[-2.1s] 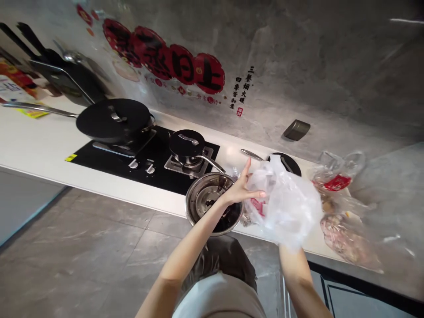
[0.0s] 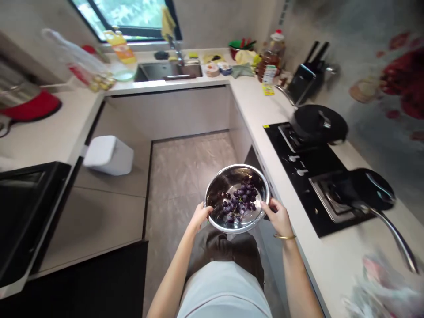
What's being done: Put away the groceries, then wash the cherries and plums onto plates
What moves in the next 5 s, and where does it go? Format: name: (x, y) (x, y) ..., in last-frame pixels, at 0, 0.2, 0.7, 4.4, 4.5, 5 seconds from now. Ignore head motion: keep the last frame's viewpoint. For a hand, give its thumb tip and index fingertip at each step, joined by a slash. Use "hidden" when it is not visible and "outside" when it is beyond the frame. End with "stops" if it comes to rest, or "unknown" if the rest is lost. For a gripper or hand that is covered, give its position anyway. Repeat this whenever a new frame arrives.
stainless steel bowl: (237, 199) (203, 168) (172, 105) (173, 59) stops
bunch of dark cherries: (240, 201) (186, 165) (156, 98) (169, 60) (169, 59) (171, 62)
left hand: (212, 209)/(212, 208) (180, 179)/(182, 179) (152, 112)/(153, 114) (163, 61)/(164, 63) stops
right hand: (262, 205)/(267, 211) (222, 165)/(229, 170) (187, 101)/(192, 106) (171, 62)/(173, 64) (171, 64)/(172, 65) unknown

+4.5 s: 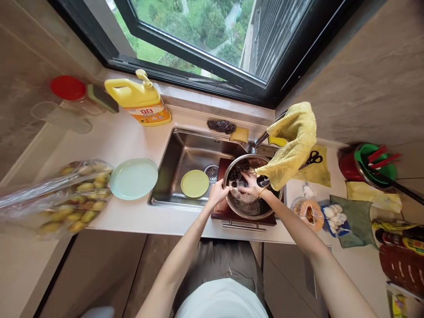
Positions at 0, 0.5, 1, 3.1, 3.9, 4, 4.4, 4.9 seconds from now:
bunch of dark cherries: (241, 178) (242, 180) (242, 183) hidden (241, 184) (241, 185) (245, 187) (242, 183)

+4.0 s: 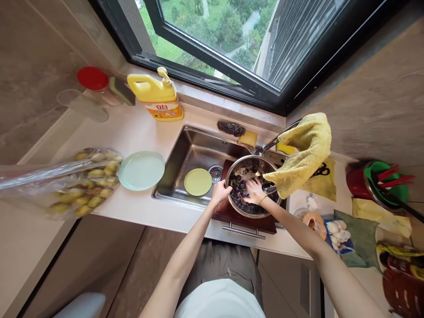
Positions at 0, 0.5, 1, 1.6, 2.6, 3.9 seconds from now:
pale mint green plate: (141, 170) (141, 170) (141, 170) (141, 170) (141, 170) (192, 165)
left hand: (229, 188)/(230, 189) (230, 188)/(231, 188) (228, 189)/(229, 189) (228, 189)/(229, 190) (225, 189)/(225, 189) (181, 169)/(180, 169)
right hand: (245, 196)/(246, 181) (241, 189)/(246, 173) (243, 192)/(240, 177) (249, 200)/(248, 187) (262, 190)/(266, 185) (263, 202)/(268, 196)

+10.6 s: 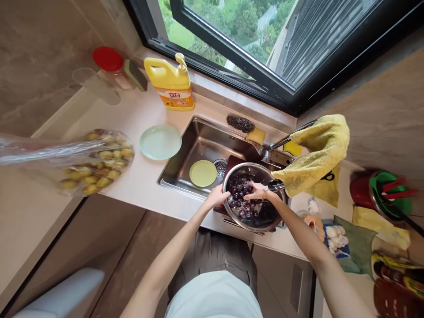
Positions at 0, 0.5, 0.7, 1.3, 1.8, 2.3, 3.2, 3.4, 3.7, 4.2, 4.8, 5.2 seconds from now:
right hand: (245, 197)/(245, 185) (249, 186)/(253, 184) (241, 189)/(244, 179) (245, 203)/(244, 185) (252, 191)/(251, 177) (245, 193)/(242, 180) (246, 187)/(247, 176) (248, 201)/(253, 183) (245, 196)/(249, 181) (246, 194)/(251, 176) (250, 187)/(252, 177) (246, 196)/(246, 180)

